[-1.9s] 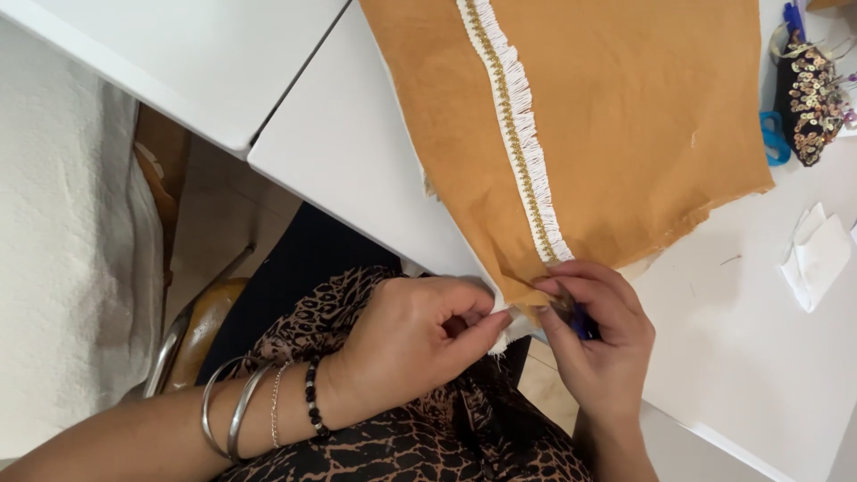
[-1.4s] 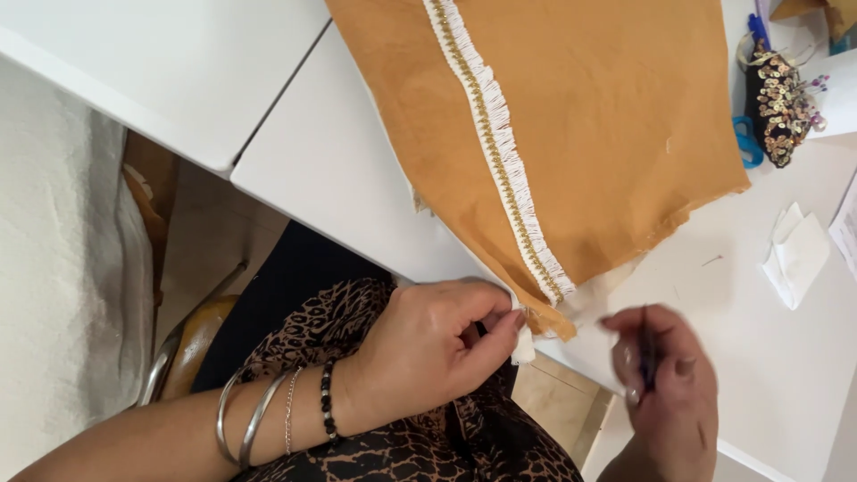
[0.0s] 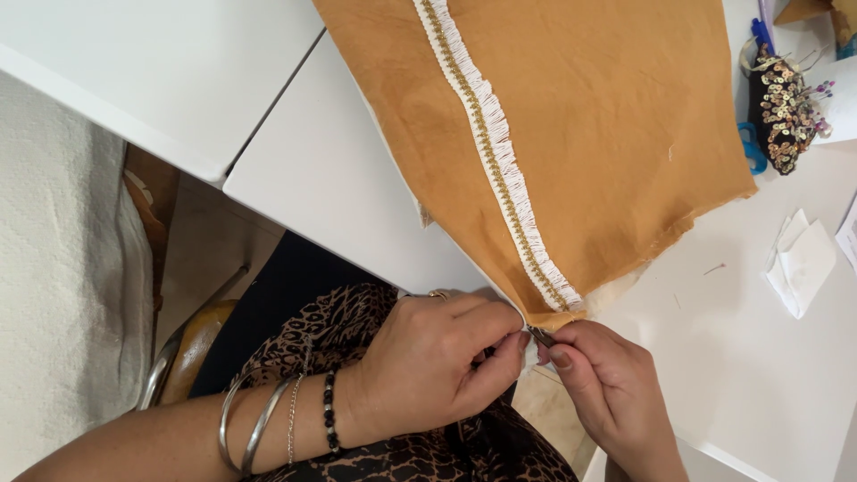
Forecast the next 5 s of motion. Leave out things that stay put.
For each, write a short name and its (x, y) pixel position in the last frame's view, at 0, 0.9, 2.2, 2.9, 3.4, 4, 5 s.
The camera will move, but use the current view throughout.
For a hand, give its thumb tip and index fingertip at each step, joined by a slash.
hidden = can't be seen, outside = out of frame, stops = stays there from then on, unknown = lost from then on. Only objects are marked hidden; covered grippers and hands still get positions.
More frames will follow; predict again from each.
mustard fabric piece with white fringe trim and lining: (542, 127) (543, 121) (549, 104) (566, 94) (556, 98) stops
blue-handled thread snips: (546, 340) (530, 335) (591, 345) (593, 361) (548, 331) (542, 327) (530, 329)
left hand: (519, 336)/(494, 350) (513, 334)/(493, 346) (524, 333)/(499, 324) (530, 317)/(515, 329) (532, 321)/(526, 325) (533, 322)/(518, 330) (530, 327)/(519, 321)
right hand: (560, 349)/(544, 353) (537, 340)/(534, 351) (544, 327)/(543, 318) (611, 367)/(563, 345) (567, 342)/(541, 335) (561, 335)/(537, 341) (543, 333)/(536, 350)

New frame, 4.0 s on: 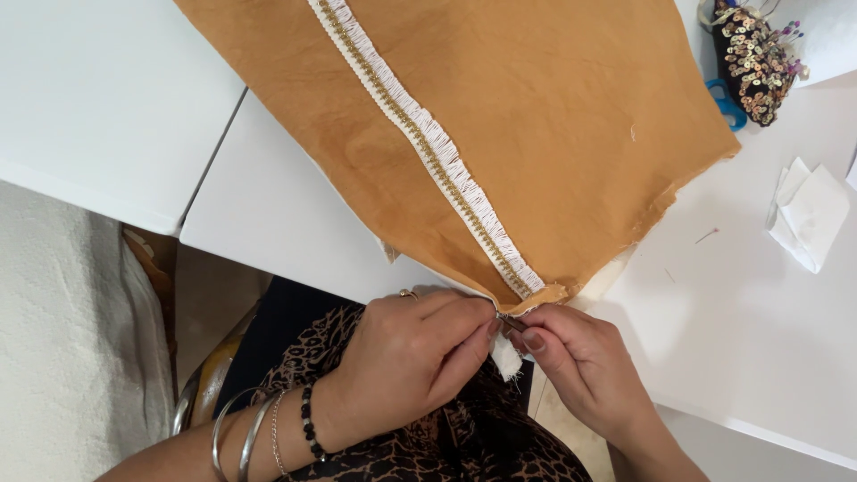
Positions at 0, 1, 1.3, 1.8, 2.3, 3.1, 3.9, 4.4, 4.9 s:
blue-handled thread snips: (517, 325) (504, 329) (562, 339) (534, 313) (547, 326) (539, 338) (506, 328) (508, 326) (565, 350)
left hand: (490, 323)/(478, 333) (487, 328)/(478, 324) (481, 329)/(474, 326) (475, 337)/(462, 351) (483, 325)/(473, 321) (484, 322)/(486, 305) (477, 328)/(480, 320) (475, 324)/(477, 317) (477, 322)/(472, 314)
right hand: (533, 331)/(517, 340) (514, 331)/(515, 349) (578, 322)/(576, 369) (504, 294)/(502, 285) (509, 321)/(506, 307) (556, 342)/(527, 341) (522, 336)/(507, 332) (513, 332)/(500, 329) (542, 385)/(539, 357)

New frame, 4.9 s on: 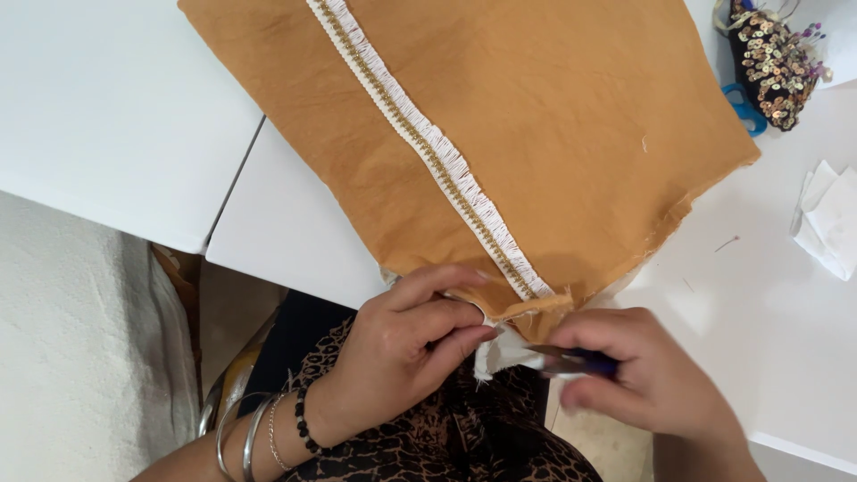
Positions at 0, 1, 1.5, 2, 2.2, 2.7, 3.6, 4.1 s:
blue-handled thread snips: (578, 360) (564, 326) (545, 355) (522, 330) (519, 328) (512, 328) (536, 333) (556, 333)
left hand: (489, 331)/(485, 324) (491, 328)/(487, 326) (495, 328)/(491, 315) (490, 332)/(490, 320) (489, 333)/(490, 319) (490, 329)/(486, 322) (478, 345)/(478, 333) (493, 332)/(488, 333)
right hand: (555, 395)/(553, 366) (526, 315)/(525, 296) (561, 356)/(538, 350) (542, 334)/(521, 351) (538, 330)/(518, 351) (526, 328)/(526, 358) (508, 326)/(506, 302) (517, 332)/(515, 311)

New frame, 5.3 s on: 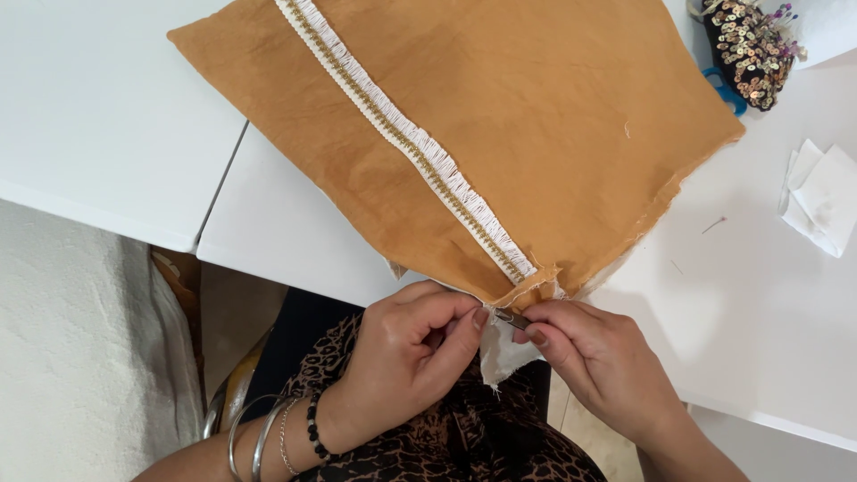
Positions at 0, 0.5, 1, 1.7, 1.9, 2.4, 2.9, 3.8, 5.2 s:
blue-handled thread snips: (520, 321) (516, 319) (514, 320) (528, 305) (546, 305) (575, 282) (523, 319) (521, 317) (514, 311)
right hand: (537, 331)/(522, 330) (530, 328)/(523, 329) (530, 325)/(523, 335) (508, 297)/(502, 278) (510, 304)/(509, 281) (536, 311)/(558, 252) (543, 329)/(525, 332) (541, 325)/(523, 330) (529, 309)/(541, 344)

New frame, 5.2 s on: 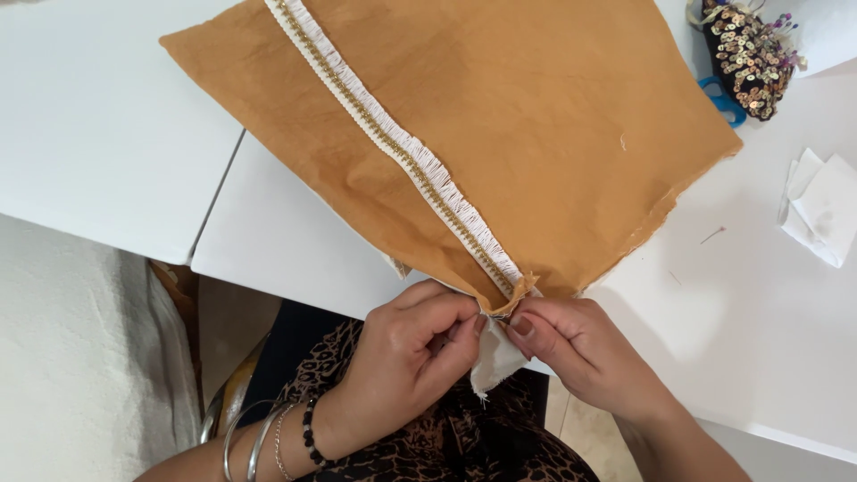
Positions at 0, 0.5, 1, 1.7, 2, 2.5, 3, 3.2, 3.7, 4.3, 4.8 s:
mustard fabric piece with white fringe trim and lining: (474, 118) (495, 119) (493, 119) (485, 107) (466, 100) (465, 96) (466, 97) (464, 97) (464, 98) (476, 106) (506, 108)
blue-handled thread snips: (506, 321) (552, 296) (529, 276) (538, 240) (610, 254) (540, 263) (536, 261) (532, 261) (526, 266) (570, 260) (586, 262)
left hand: (476, 322)/(477, 327) (479, 310)/(478, 320) (461, 335)/(460, 334) (489, 287)/(484, 289) (499, 264)/(492, 276) (503, 262)/(501, 257) (500, 265)/(501, 259) (497, 269)/(503, 255) (502, 279)/(506, 273) (504, 287)/(506, 282) (536, 310)/(513, 298)
right hand: (521, 320)/(534, 354) (517, 314)/(500, 284) (510, 288)/(500, 266) (514, 251)/(514, 228) (635, 266)/(576, 265) (562, 260)/(544, 300) (555, 259)/(542, 298) (552, 257)/(543, 299) (537, 266)/(544, 303) (532, 272)/(523, 253) (551, 271)/(542, 252)

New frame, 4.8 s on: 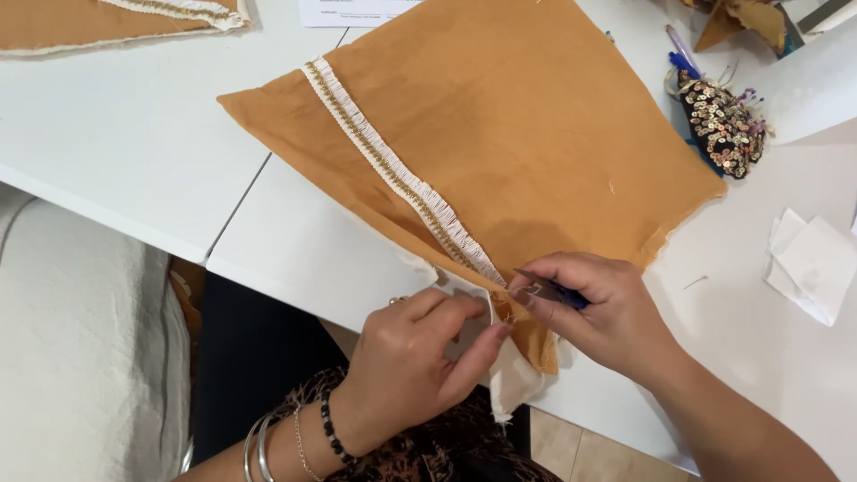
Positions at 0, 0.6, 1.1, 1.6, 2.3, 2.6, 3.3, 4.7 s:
mustard fabric piece with white fringe trim and lining: (485, 150) (484, 147) (477, 144) (473, 144) (468, 144) (470, 143) (470, 142) (493, 150)
blue-handled thread snips: (557, 292) (589, 276) (528, 298) (520, 294) (516, 294) (518, 297) (513, 302) (584, 287)
left hand: (502, 328)/(483, 316) (493, 297)/(494, 293) (486, 291)/(485, 290) (488, 300)/(492, 295) (490, 304)/(491, 298) (495, 311)/(495, 300) (497, 313)/(494, 305) (506, 290)/(490, 299)
right hand: (525, 298)/(518, 280) (590, 285)/(564, 279) (543, 295)/(533, 333) (537, 295)/(531, 332) (528, 293)/(542, 331) (532, 296)/(552, 331) (525, 298)/(529, 336) (556, 297)/(553, 273)

